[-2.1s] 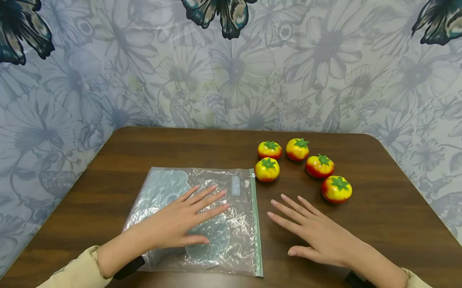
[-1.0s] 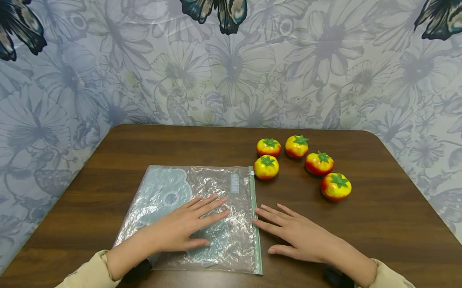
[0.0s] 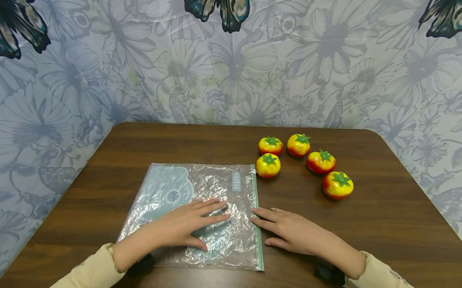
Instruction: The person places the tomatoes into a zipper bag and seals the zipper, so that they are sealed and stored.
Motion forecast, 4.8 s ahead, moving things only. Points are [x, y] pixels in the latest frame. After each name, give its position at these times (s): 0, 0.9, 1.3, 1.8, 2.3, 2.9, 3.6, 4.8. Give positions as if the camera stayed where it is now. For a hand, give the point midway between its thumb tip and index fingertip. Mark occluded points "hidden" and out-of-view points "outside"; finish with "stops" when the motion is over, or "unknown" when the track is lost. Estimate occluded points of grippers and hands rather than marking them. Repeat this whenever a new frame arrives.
right hand: [257, 233] [257, 233] [259, 231] [263, 219] [258, 215] [251, 215] [249, 213] [249, 212]

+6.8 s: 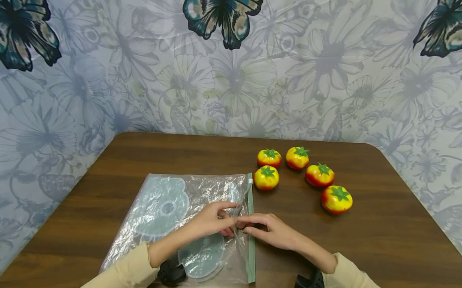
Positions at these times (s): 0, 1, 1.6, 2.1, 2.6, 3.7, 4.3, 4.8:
left hand: [238, 215] [230, 212] [225, 209] [224, 207] [224, 208] [228, 213] stops
right hand: [240, 226] [247, 211] [247, 211] [247, 211] [247, 211] [248, 217] [298, 195] [352, 178]

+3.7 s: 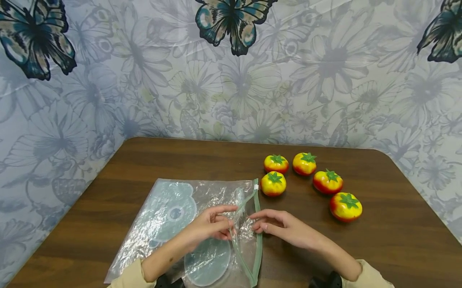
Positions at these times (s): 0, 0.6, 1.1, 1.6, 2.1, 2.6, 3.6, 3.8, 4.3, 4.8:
yellow and red tomato: [346, 207] [346, 207] [346, 207] [346, 207] [346, 207] [346, 207] [346, 206] [345, 205] [341, 205] [334, 209]
right hand: [256, 222] [306, 199] [362, 183] [367, 186] [360, 191] [355, 194] [351, 201] [350, 200] [346, 201] [339, 203]

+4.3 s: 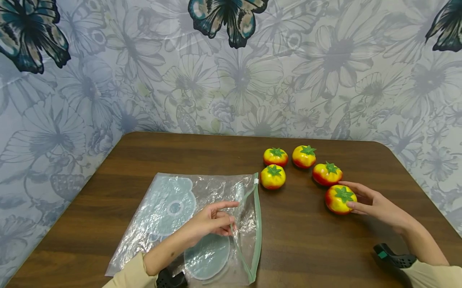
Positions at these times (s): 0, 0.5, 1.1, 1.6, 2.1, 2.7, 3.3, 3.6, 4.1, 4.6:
yellow and red tomato: [341, 199] [334, 203] [313, 206] [285, 210] [269, 215] [260, 213] [255, 215] [255, 219] [253, 218] [246, 211]
right hand: [346, 194] [338, 197] [318, 200] [290, 204] [272, 208] [263, 206] [258, 210] [262, 218] [261, 214] [253, 210]

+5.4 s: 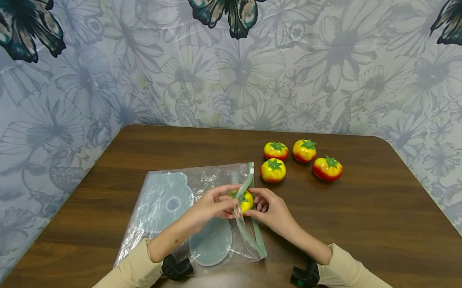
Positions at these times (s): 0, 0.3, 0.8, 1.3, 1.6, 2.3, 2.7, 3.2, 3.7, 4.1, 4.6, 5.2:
right hand: [246, 204] [245, 204] [245, 204] [242, 204] [241, 205] [246, 200] [263, 193] [301, 179] [332, 169] [339, 165] [342, 164] [336, 166]

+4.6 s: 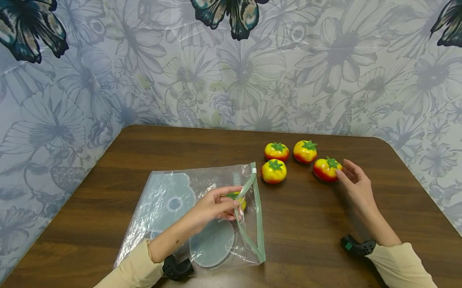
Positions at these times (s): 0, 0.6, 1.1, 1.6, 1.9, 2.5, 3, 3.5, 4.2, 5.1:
yellow and red tomato: [328, 170] [328, 169] [328, 170] [327, 169] [327, 168] [318, 170] [292, 185] [274, 197] [262, 207] [260, 215]
right hand: [343, 165] [337, 167] [336, 168] [335, 168] [334, 166] [325, 168] [298, 183] [278, 195] [267, 205] [262, 214]

